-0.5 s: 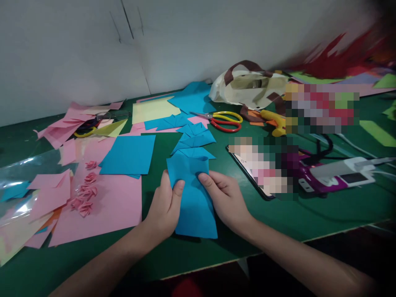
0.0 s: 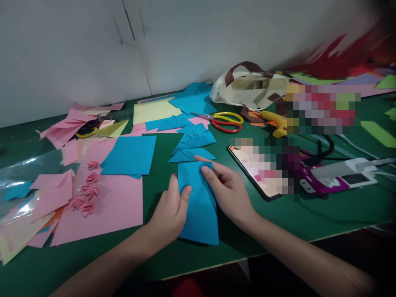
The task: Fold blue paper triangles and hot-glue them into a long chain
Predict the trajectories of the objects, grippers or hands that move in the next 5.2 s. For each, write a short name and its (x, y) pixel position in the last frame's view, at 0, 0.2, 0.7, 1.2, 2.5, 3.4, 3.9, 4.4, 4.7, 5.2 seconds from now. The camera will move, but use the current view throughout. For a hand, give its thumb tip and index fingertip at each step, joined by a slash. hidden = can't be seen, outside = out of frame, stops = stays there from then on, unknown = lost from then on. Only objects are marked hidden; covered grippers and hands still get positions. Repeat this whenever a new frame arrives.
creased blue paper sheet: (198, 203) (200, 205) (195, 196) (201, 205) (192, 198) (204, 210) stops
left hand: (190, 184)/(187, 176) (192, 185)/(193, 181) (192, 180)/(182, 190) (205, 192)/(193, 196) (172, 181)/(168, 156) (188, 201)/(198, 191) (188, 195)/(198, 180) (187, 198)/(196, 183) (186, 198)/(195, 185) (189, 196)/(197, 180)
right hand: (204, 169)/(195, 175) (208, 164)/(194, 163) (203, 167)/(208, 148) (194, 180)/(200, 180) (200, 173)/(201, 175) (214, 177)/(204, 175) (209, 194)/(198, 190) (211, 197)/(198, 193) stops

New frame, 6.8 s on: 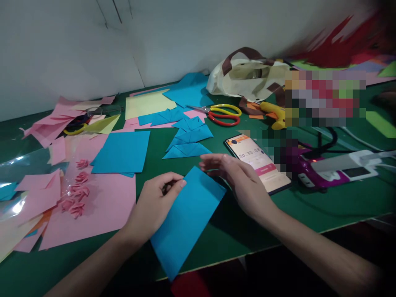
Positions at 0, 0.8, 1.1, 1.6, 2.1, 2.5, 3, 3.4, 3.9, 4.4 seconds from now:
creased blue paper sheet: (187, 218) (198, 193) (202, 181) (205, 176) (197, 221) (200, 210) (199, 205) stops
left hand: (185, 181)/(186, 186) (181, 184)/(180, 195) (175, 180)/(170, 194) (186, 183)/(180, 163) (182, 193)/(168, 152) (175, 188)/(178, 174) (172, 190)/(194, 173) (170, 192)/(196, 181) (182, 199)/(198, 187) (185, 199)/(197, 188)
right hand: (217, 158)/(201, 160) (212, 157)/(211, 163) (243, 131)/(221, 143) (214, 165)/(218, 174) (192, 184)/(212, 197) (206, 183)/(208, 156) (212, 184)/(200, 185) (213, 190)/(199, 188) (212, 196)/(201, 191) (210, 198)/(202, 195)

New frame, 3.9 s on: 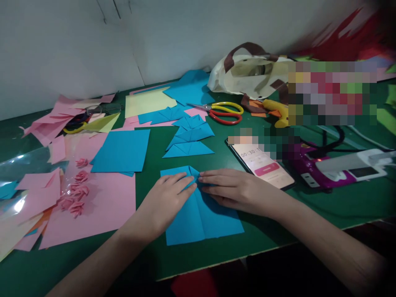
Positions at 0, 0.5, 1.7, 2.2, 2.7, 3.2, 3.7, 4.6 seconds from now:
creased blue paper sheet: (199, 206) (199, 206) (198, 207) (198, 208) (198, 209) (199, 208) (199, 209) (208, 185)
left hand: (182, 199)/(198, 186) (185, 198)/(197, 187) (184, 198)/(196, 189) (184, 199)/(196, 191) (185, 202)/(197, 190) (185, 205)/(197, 190) (184, 201)/(197, 189) (182, 186)/(183, 184)
right hand: (213, 196)/(201, 191) (211, 198)/(202, 194) (201, 189)/(190, 180) (204, 191)/(190, 182) (204, 191)/(189, 174) (207, 195)/(192, 183) (224, 201)/(217, 197) (198, 218)/(201, 214)

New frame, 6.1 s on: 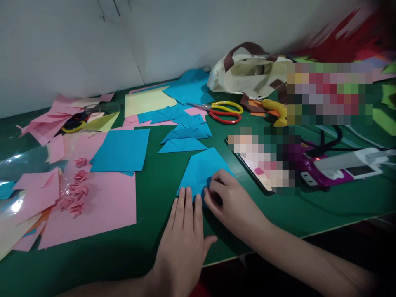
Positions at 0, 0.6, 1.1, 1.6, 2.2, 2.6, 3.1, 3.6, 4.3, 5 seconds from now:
creased blue paper sheet: (209, 181) (209, 181) (210, 181) (210, 181) (210, 182) (210, 182) (210, 182) (209, 184) (203, 227) (205, 226)
left hand: (211, 234)/(198, 197) (230, 258)/(203, 199) (230, 259)/(201, 198) (231, 257)/(203, 200) (224, 249)/(200, 202) (220, 251)/(201, 204) (224, 251)/(200, 204) (232, 270)/(197, 207) (188, 223)/(185, 213) (194, 220)/(191, 193)
right hand: (206, 187)/(212, 203) (207, 188)/(212, 202) (206, 189)/(210, 203) (207, 188)/(211, 202) (207, 188)/(212, 203) (207, 188)/(213, 205) (208, 189)/(210, 198) (227, 214)/(204, 214) (203, 203)/(189, 194) (205, 205)/(188, 195)

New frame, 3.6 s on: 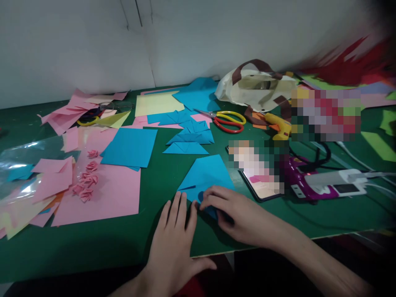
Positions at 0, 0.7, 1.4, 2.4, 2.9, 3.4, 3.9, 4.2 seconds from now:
creased blue paper sheet: (207, 186) (198, 222) (200, 221) (194, 219) stops
left hand: (220, 262)/(194, 205) (185, 218)/(183, 210) (190, 216)/(190, 192) (180, 219)/(189, 198) (183, 208)/(187, 207) (184, 212)/(195, 187) (183, 214)/(193, 188) (181, 214)/(194, 189)
right hand: (220, 214)/(200, 212) (200, 201)/(188, 192) (201, 203)/(187, 193) (207, 186)/(197, 176) (209, 190)/(197, 184) (207, 193)/(196, 186) stops

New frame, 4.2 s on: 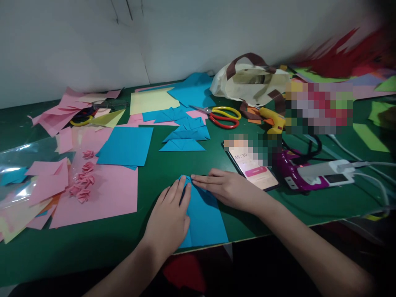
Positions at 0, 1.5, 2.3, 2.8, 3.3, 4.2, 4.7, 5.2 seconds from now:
creased blue paper sheet: (191, 214) (193, 214) (192, 215) (192, 215) (193, 215) (193, 212) (190, 176) (187, 174)
left hand: (180, 210)/(191, 185) (180, 208)/(192, 186) (179, 204)/(191, 178) (179, 204)/(191, 179) (179, 203)/(189, 182) (182, 201)/(184, 177) (189, 205)/(171, 184) (180, 212)/(185, 203)
right hand: (207, 189)/(193, 184) (209, 190)/(198, 183) (207, 194)/(196, 186) (210, 188)/(193, 179) (203, 185)/(210, 178) (206, 200)/(215, 206) (200, 191)/(192, 196) (207, 197)/(205, 198)

